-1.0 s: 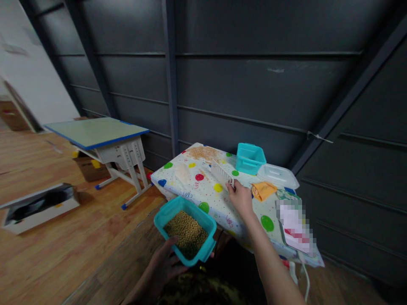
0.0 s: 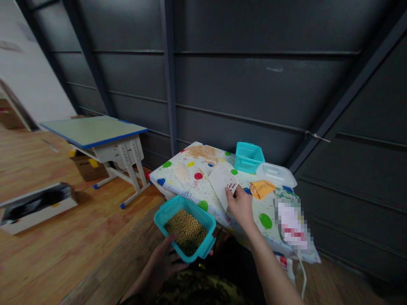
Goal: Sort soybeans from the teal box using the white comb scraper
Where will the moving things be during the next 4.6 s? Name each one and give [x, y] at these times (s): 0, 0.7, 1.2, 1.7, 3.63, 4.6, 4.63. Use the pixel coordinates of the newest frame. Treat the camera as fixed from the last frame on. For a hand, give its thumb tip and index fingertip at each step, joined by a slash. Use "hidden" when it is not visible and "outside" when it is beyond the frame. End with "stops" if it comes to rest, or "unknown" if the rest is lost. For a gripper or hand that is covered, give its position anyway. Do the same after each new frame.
white comb scraper: [223, 182] [221, 180] [212, 173] [212, 183] [211, 163] [211, 173] [211, 173]
right hand: [227, 188]/[226, 190] [225, 186]/[224, 189] [217, 181]/[217, 184] [223, 192]/[220, 192] [219, 169]/[218, 173] [221, 174]/[222, 180] [221, 175]/[223, 180]

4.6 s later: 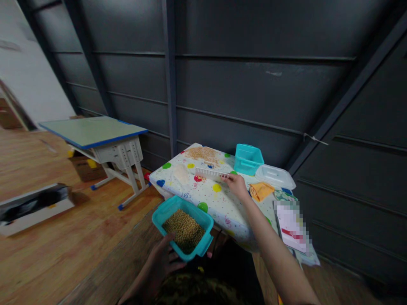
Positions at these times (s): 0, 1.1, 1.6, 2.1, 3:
white comb scraper: [211, 175] [217, 199] [212, 203] [214, 190] [211, 197]
right hand: [221, 177]/[222, 182] [229, 208]/[225, 210] [222, 214]/[217, 216] [224, 199]/[219, 201] [220, 206]/[215, 208]

